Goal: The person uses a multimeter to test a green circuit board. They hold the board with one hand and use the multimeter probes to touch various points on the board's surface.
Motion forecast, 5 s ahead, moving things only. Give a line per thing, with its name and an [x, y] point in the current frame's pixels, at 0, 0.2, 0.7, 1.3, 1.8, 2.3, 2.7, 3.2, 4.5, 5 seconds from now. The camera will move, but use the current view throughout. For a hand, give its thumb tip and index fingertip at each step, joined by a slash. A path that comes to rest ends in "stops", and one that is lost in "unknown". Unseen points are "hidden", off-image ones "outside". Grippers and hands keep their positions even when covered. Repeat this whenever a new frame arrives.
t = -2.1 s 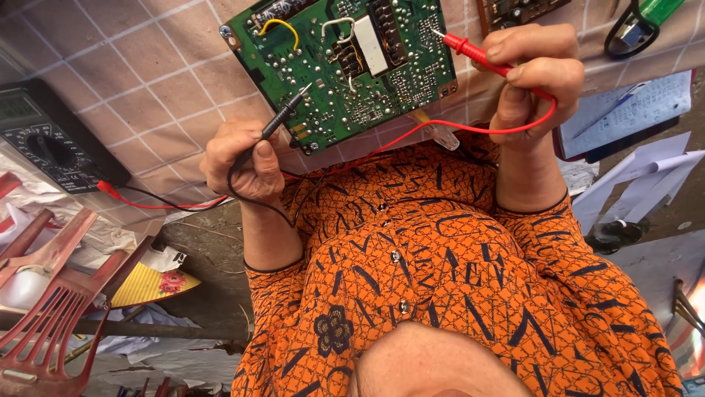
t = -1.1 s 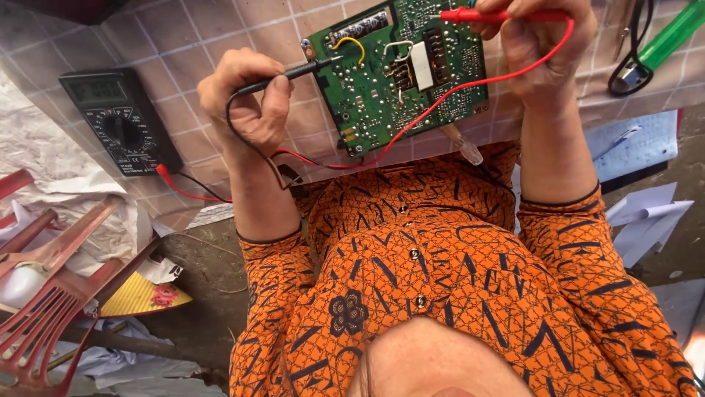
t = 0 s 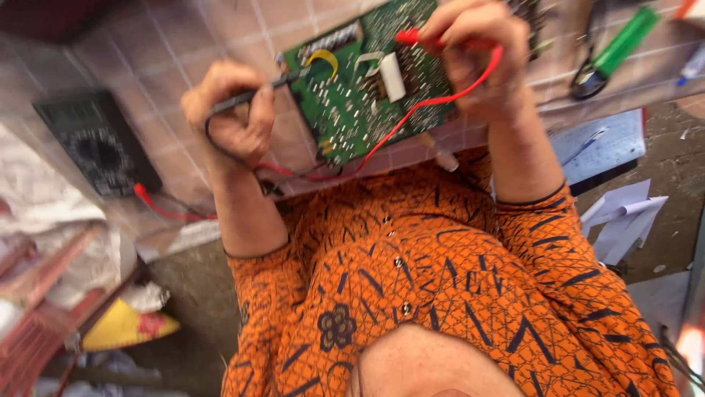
red multimeter probe: [435, 40] [444, 56] [472, 67] [456, 51] [460, 27] [458, 30] [445, 34] [450, 32] [427, 46] [424, 39]
black multimeter probe: [253, 94] [269, 91] [267, 94] [263, 98] [265, 93] [264, 89] [264, 90] [265, 95] stops
left hand: [264, 84]/[262, 90] [267, 86]/[266, 92] [270, 95]/[256, 96] [275, 89]/[272, 92] [279, 83]/[274, 86] [279, 80]/[272, 84] [278, 82]/[274, 85] [283, 85]/[276, 90] stops
right hand: [448, 42]/[443, 41] [446, 64]/[426, 48] [463, 65]/[448, 51] [490, 46]/[490, 40] [485, 31]/[486, 26] [482, 35]/[483, 32] [471, 41]/[472, 34] [474, 37]/[475, 31] [458, 48]/[454, 43] [453, 49]/[451, 44]

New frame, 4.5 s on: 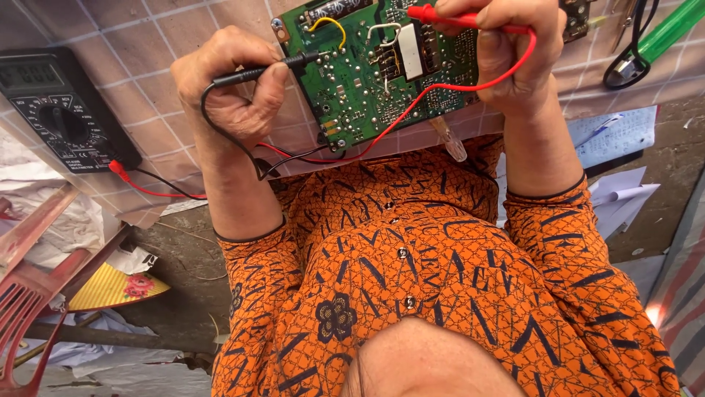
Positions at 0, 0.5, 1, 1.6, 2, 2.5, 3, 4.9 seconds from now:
red multimeter probe: [457, 20] [457, 11] [451, 18] [456, 28] [457, 24] [472, 16] [466, 13] [486, 15]
right hand: [494, 26]/[489, 18] [492, 28]/[487, 20] [486, 28]/[481, 24] [491, 29]/[484, 26] [495, 29]/[485, 24] [505, 17]/[500, 13] [499, 16]/[494, 13] [494, 7]/[490, 14]

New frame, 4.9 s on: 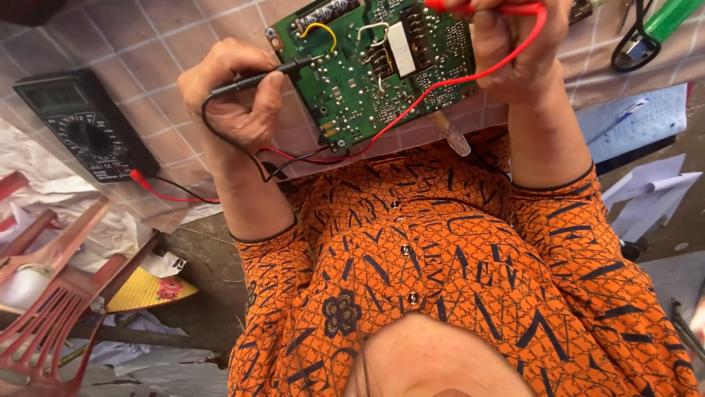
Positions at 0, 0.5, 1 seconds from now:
red multimeter probe: [468, 7] [518, 2] hidden
right hand: outside/[472, 5] [509, 6]/outside unknown

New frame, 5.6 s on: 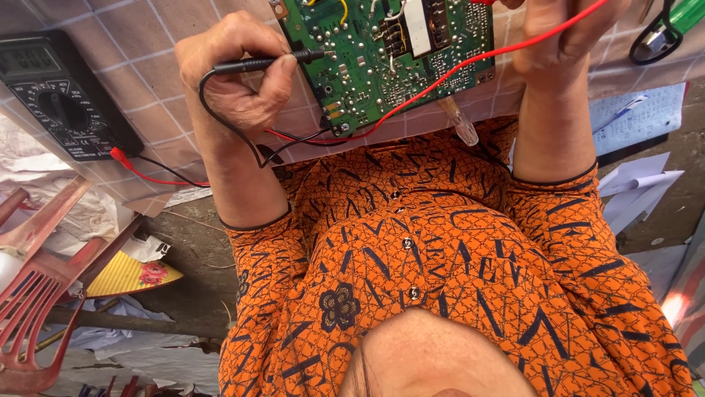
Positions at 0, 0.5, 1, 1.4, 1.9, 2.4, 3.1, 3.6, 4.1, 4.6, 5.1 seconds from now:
red multimeter probe: hidden hidden [529, 15] [536, 37] [520, 30] [516, 30] [513, 36] [513, 51] [522, 34] [530, 41] [520, 43]
black multimeter probe: [268, 63] [265, 63] [277, 67] [287, 66] [270, 66] [257, 56] [258, 56] [248, 60] [248, 65] [250, 79] [259, 63]
left hand: [295, 49]/[286, 58] [292, 48]/[280, 61] [304, 53]/[293, 66] [305, 52]/[301, 65] [295, 52]/[290, 62] [282, 40]/[275, 55] [287, 48]/[282, 62] [279, 56]/[274, 62] [267, 59]/[271, 58] [272, 73]/[262, 75] [277, 49]/[277, 56]

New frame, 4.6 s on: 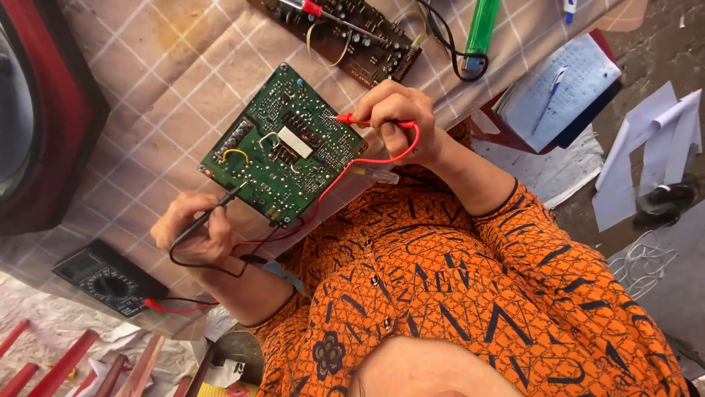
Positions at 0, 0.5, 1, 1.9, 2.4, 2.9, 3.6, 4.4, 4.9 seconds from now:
red multimeter probe: [363, 121] [363, 122] [366, 124] [354, 116] [365, 117] [371, 116] [376, 112] [379, 112] [415, 133]
black multimeter probe: [209, 213] [212, 201] [212, 194] [206, 204] [214, 202] [214, 202] [211, 199] [209, 201] [254, 262]
left hand: [223, 202]/[217, 207] [221, 187]/[221, 192] [224, 179]/[223, 187] [216, 186]/[218, 193] [224, 185]/[225, 194] [225, 182]/[224, 192] [222, 180]/[223, 190] [220, 183]/[220, 192] [258, 219]/[268, 226]
right hand: [382, 124]/[372, 127] [379, 122]/[377, 123] [382, 126]/[382, 120] [369, 115]/[376, 111] [382, 115]/[385, 112] [390, 112]/[392, 109] [393, 109]/[396, 106] [397, 103]/[395, 101] [407, 193]/[405, 187]

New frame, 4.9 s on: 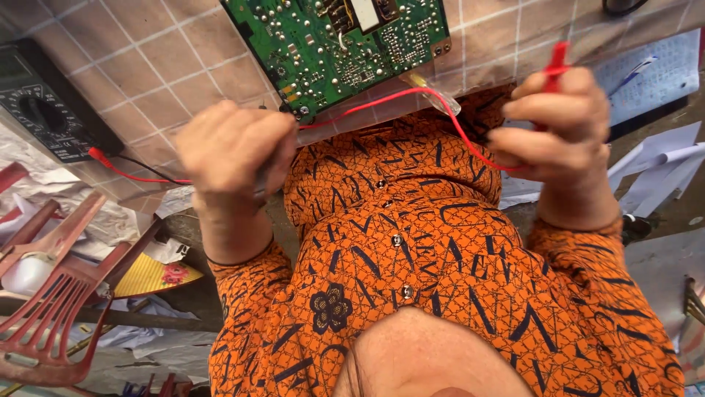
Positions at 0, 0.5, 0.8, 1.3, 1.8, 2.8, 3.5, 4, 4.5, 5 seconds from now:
red multimeter probe: [554, 72] [472, 56] [463, 11] [499, 71] outside [494, 50] [509, 5] outside outside outside
black multimeter probe: [262, 174] [297, 137] [276, 132] [289, 121] [278, 111] [297, 122] [246, 76] [249, 81] [239, 85] [238, 84]
green circuit board: [342, 39] [316, 26] [327, 15] [322, 4] [327, 1] [336, 2] stops
clear-handled tester screwdriver: [438, 97] [438, 97] [413, 44] [446, 34] [446, 34] [446, 34] [446, 34] [446, 34] hidden hidden
left hand: [284, 115]/[291, 128] [298, 83]/[287, 97] [289, 70]/[278, 75] [296, 62]/[282, 69] [295, 63]/[289, 73] [333, 99]/[343, 91] [278, 68]/[256, 52] [274, 66]/[267, 62] [264, 65]/[255, 63] [258, 63]/[251, 64]
right hand: [496, 151]/[490, 140] [452, 91]/[431, 94] [411, 41]/[425, 54] [504, 128]/[502, 135] [425, 65]/[418, 61] [531, 44]/[516, 48] [579, 5]/outside outside [582, 2]/outside outside

